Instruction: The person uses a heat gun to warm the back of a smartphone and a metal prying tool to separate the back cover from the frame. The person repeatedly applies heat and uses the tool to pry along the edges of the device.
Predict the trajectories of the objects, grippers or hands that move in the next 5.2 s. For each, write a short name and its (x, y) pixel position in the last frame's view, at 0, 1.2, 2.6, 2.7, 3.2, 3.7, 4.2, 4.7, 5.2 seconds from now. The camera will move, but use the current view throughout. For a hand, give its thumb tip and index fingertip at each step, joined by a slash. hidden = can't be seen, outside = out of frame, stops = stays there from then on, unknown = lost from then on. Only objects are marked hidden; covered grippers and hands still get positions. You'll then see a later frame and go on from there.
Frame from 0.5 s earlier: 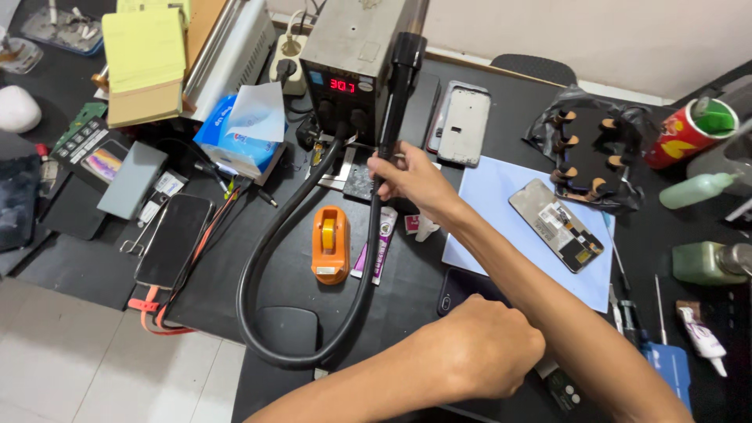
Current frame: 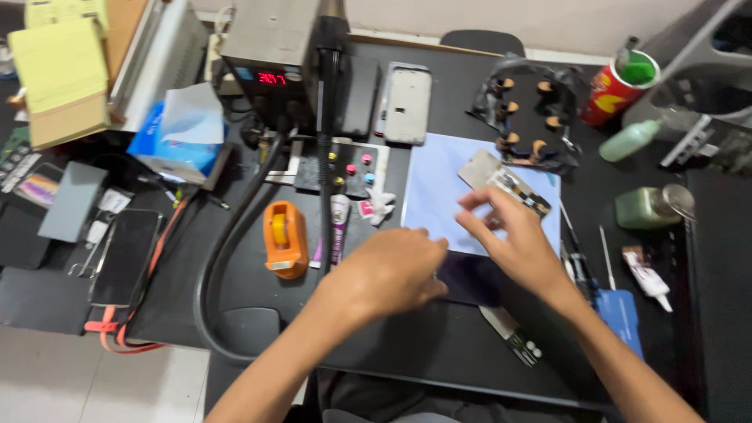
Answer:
metal prying tool with black handle: (512, 334) (512, 333) (500, 327) (496, 327) (485, 324) (456, 326) (446, 326) (441, 325) (450, 323)
left hand: (438, 294)/(427, 264) (416, 300)/(409, 243) (391, 288)/(389, 259) (390, 288)/(390, 260) (388, 287)/(392, 263) (388, 290)/(392, 267) (391, 290)/(395, 271) (403, 293)/(400, 265) (409, 295)/(404, 257)
right hand: (462, 220)/(465, 205) (500, 348)/(514, 319) (499, 348)/(513, 322) (494, 346)/(507, 320) (484, 341)/(499, 315) (453, 341)/(471, 321) (437, 344)/(457, 328) (431, 341)/(454, 325) (446, 338)/(466, 322)

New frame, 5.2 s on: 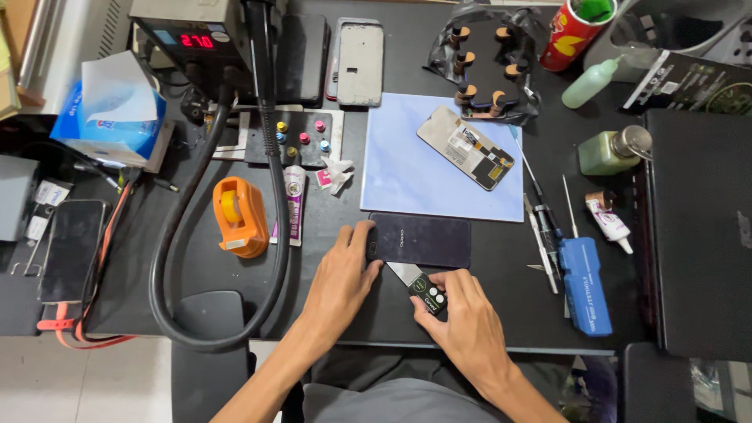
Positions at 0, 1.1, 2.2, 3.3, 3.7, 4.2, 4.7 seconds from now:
metal prying tool with black handle: (418, 286) (448, 290) (497, 270) (485, 269) (485, 269) (489, 275) (490, 272)
dark purple smartphone: (419, 240) (432, 240) (429, 235) (424, 238) (424, 238) (434, 246) (433, 246)
left hand: (377, 263)/(369, 225) (387, 264)/(373, 212) (377, 260)/(362, 203) (403, 267)/(377, 192) (408, 282)/(385, 214) (420, 276)/(424, 219) (420, 275)/(425, 219)
right hand: (417, 301)/(436, 283) (450, 310)/(468, 288) (505, 292)/(514, 265) (485, 238)/(510, 207) (481, 260)/(506, 221) (486, 291)/(495, 265) (488, 286)/(495, 261)

